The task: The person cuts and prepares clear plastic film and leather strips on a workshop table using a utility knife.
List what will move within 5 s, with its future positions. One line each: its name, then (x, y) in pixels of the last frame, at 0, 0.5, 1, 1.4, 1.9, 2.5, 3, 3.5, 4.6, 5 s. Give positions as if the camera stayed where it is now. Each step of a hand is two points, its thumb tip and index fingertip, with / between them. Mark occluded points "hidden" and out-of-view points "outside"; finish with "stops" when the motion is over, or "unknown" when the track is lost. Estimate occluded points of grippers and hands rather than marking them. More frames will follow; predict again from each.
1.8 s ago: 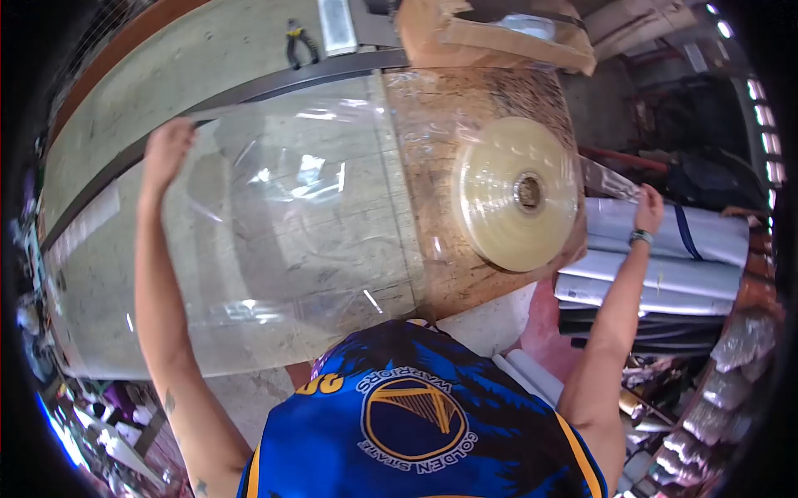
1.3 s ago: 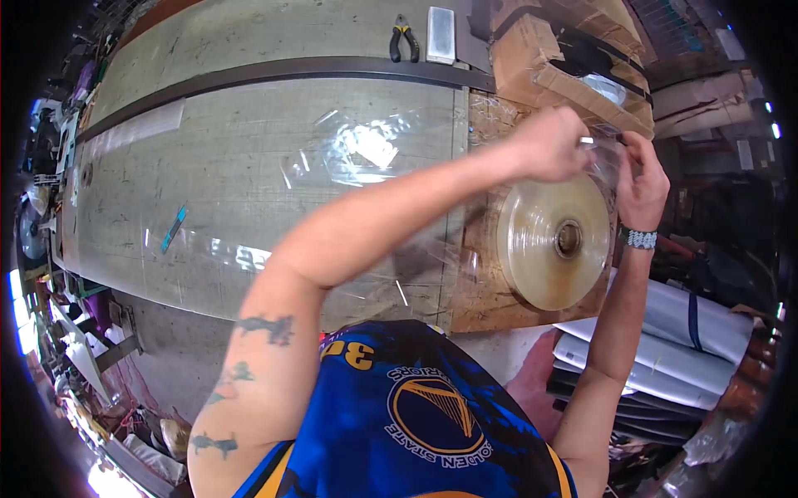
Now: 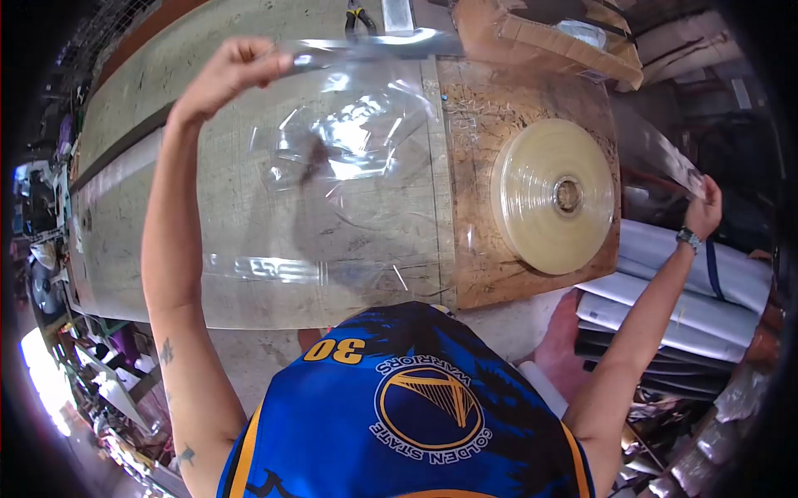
clear plastic film strip: (380, 100) (348, 128) (417, 122) (354, 149) (329, 122) (399, 128) (413, 155) (399, 129) (361, 124) (387, 130)
large yellowish roll of plastic film: (559, 195) (554, 198) (586, 201) (558, 198) (559, 204) (566, 197) (574, 202) (594, 212) (588, 211) (564, 196)
left hand: (287, 66)/(274, 79) (660, 130)/(619, 110) (355, 95)/(343, 52) (558, 114)/(520, 113) (554, 139)/(539, 53) (271, 115)/(263, 113) (533, 92)/(518, 101) (570, 165)/(559, 117) (565, 141)/(561, 94) (264, 49)/(257, 69)
right hand: (702, 179)/(705, 174) (677, 100)/(681, 91) (694, 129)/(699, 125) (658, 121)/(662, 108) (640, 95)/(640, 77) (699, 174)/(701, 167) (680, 118)/(681, 105) (601, 87)/(599, 80) (580, 99)/(590, 90) (640, 189)/(647, 188)

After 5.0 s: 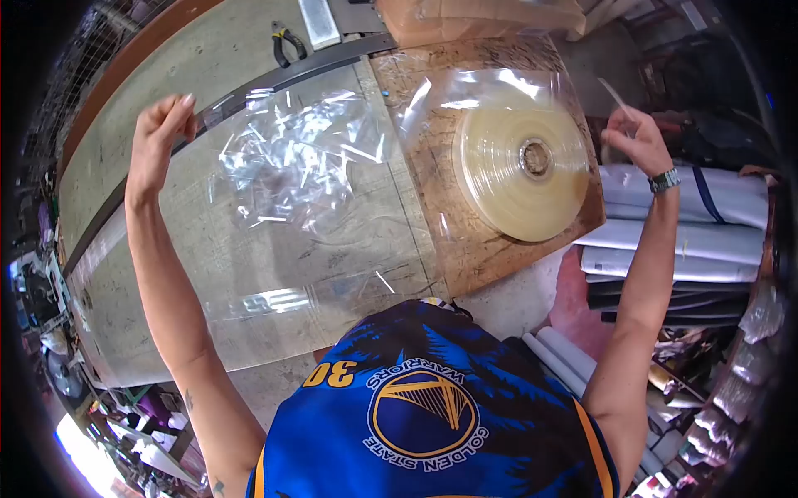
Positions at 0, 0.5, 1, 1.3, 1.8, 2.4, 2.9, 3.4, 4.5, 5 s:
clear plastic film strip: (318, 149) (314, 185) (334, 148) (309, 187) (259, 154) (325, 140) (335, 176) (340, 147) (273, 167) (322, 166)
large yellowish roll of plastic film: (526, 162) (513, 166) (527, 162) (516, 171) (508, 173) (527, 161) (527, 168) (539, 161) (508, 173) (517, 163)
left hand: (190, 105)/(191, 124) (465, 57)/(459, 49) (328, 177)/(307, 87) (472, 75)/(443, 72) (387, 140)/(364, 47) (201, 104)/(200, 127) (531, 88)/(495, 86) (275, 138)/(260, 102) (499, 83)/(473, 88) (452, 45)/(442, 43)
right hand: (605, 134)/(612, 131) (553, 72)/(563, 57) (598, 69)/(609, 68) (566, 86)/(566, 64) (566, 60)/(565, 41) (660, 109)/(659, 104) (555, 45)/(563, 38) (616, 74)/(619, 68) (586, 64)/(581, 47) (585, 46)/(583, 33)

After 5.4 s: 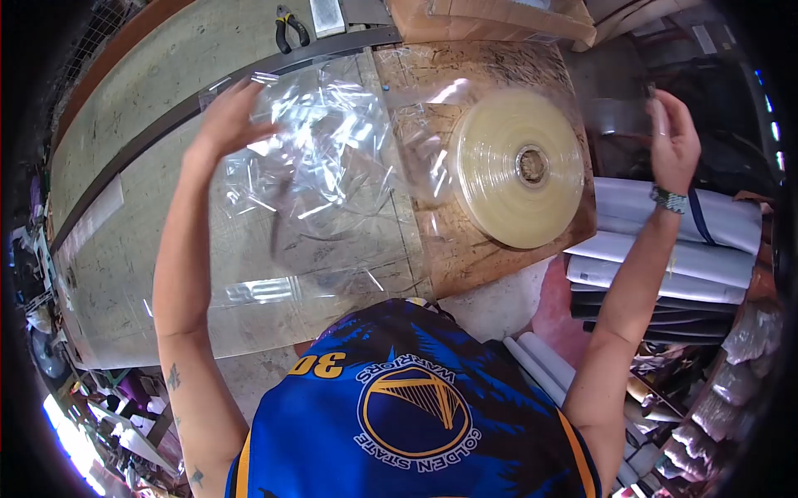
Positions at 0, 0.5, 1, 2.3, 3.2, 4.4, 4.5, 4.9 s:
clear plastic film strip: (324, 143) (305, 152) (277, 155) (372, 173) (325, 149) (339, 137) (370, 166) (340, 165)
large yellowish roll of plastic film: (524, 167) (521, 171) (508, 193) (561, 182) (557, 195) (527, 168) (532, 173) (523, 172)
left hand: (271, 123)/(263, 78) outside (532, 151)/(517, 72) (483, 135)/(486, 16) (493, 113)/(486, 100) (244, 141)/(238, 94) (377, 154)/(363, 63) (331, 46)/(343, 36)
right hand: (654, 104)/(655, 92) (649, 108)/(651, 97) (536, 73)/(537, 57) (532, 68)/(542, 52) (564, 131)/(569, 116) (638, 130)/(639, 126) (596, 114)/(599, 103) (627, 89)/(630, 78)

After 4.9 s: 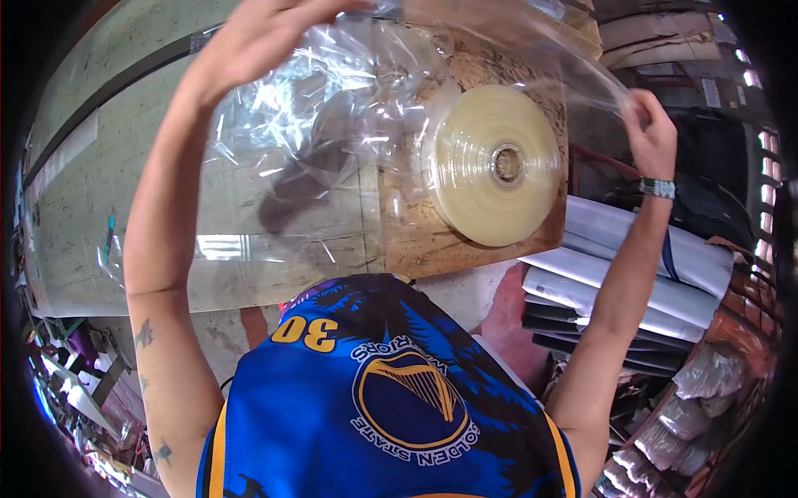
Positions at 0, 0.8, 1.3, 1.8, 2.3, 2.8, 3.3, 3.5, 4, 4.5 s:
clear plastic film strip: (312, 118) (343, 82) (305, 78) (357, 73) (376, 71) (310, 71) (331, 86) (281, 76) (337, 90) (330, 79)
large yellowish roll of plastic film: (499, 164) (506, 160) (514, 163) (510, 161) (528, 158) (529, 162) (507, 159) (497, 158) (501, 161) (503, 162)
left hand: outside outside (523, 117)/(533, 52) (245, 80)/(245, 35) outside (533, 95)/(539, 39) (273, 92)/(267, 21) (537, 105)/(541, 35) (273, 67)/(275, 15) outside
right hand: (623, 104)/(628, 95) (630, 123)/(628, 114) (542, 86)/(555, 77) (617, 120)/(625, 122) (632, 159)/(631, 133) (573, 84)/(573, 57) (639, 104)/(640, 103) (543, 51)/(547, 31) (643, 99)/(645, 96) (644, 109)/(649, 107)

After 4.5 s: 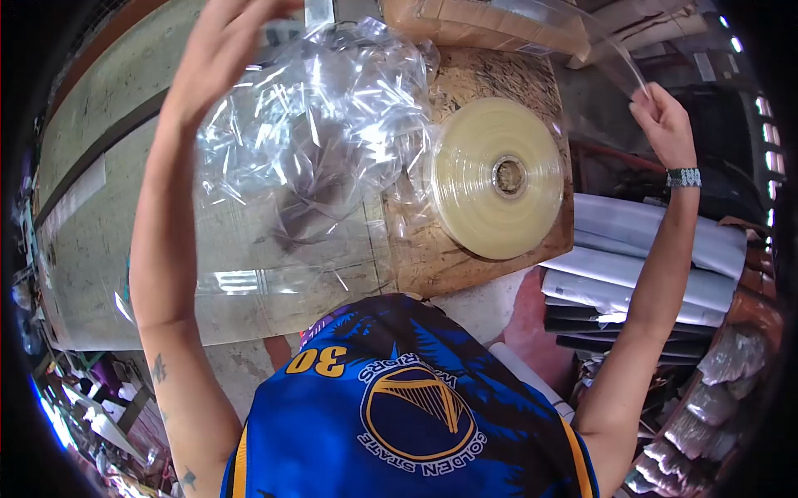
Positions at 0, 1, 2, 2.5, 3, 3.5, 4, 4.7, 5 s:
clear plastic film strip: (318, 124) (362, 122) (324, 130) (309, 135) (347, 169) (322, 139) (332, 144) (350, 153) (356, 134)
left hand: outside (377, 137)/(389, 38) (246, 29)/(248, 11) (500, 119)/(488, 72) (410, 134)/(421, 44) (236, 80)/(230, 56) unknown
right hand: (635, 105)/(640, 102) (597, 87)/(600, 77) (661, 113)/(665, 110) (523, 84)/(536, 79) (566, 116)/(571, 107) (636, 142)/(638, 138) unknown

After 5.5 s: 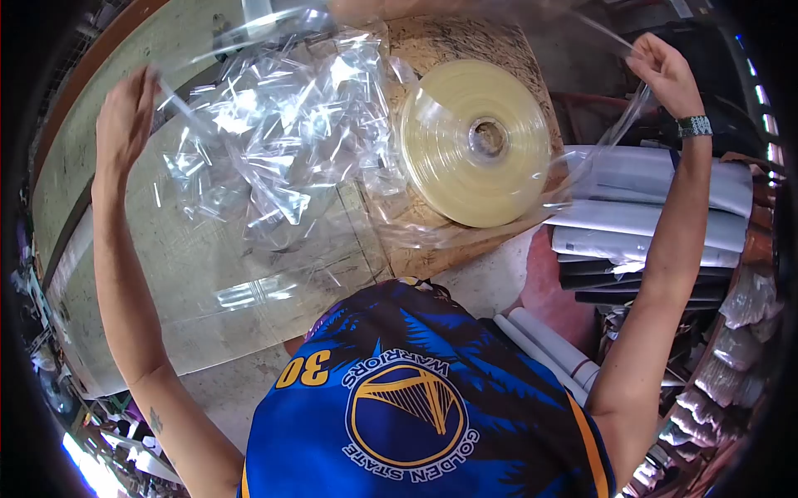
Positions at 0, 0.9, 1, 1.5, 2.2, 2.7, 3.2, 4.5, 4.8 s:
clear plastic film strip: (287, 131) (292, 123) (306, 120) (357, 106) (299, 121) (295, 121) (325, 116) (282, 127) (291, 142)
large yellowish roll of plastic film: (479, 142) (489, 138) (487, 139) (495, 142) (474, 141) (493, 143) (487, 143) (476, 141) (470, 142)
left hand: (158, 75)/(151, 83) (420, 152)/(430, 102) (490, 197)/(512, 157) (475, 186)/(475, 177) (131, 151)/(129, 152) (442, 143)/(449, 97) (447, 130)/(449, 122) (212, 81)/(200, 60) (387, 11)/outside
right hand: (630, 57)/(639, 60) (565, 38)/(574, 36) (558, 25)/(569, 24) (581, 34)/(587, 33) (616, 2)/(624, 6) outside/(607, 1) (598, 24)/(605, 26) (545, 16)/(548, 10) outside

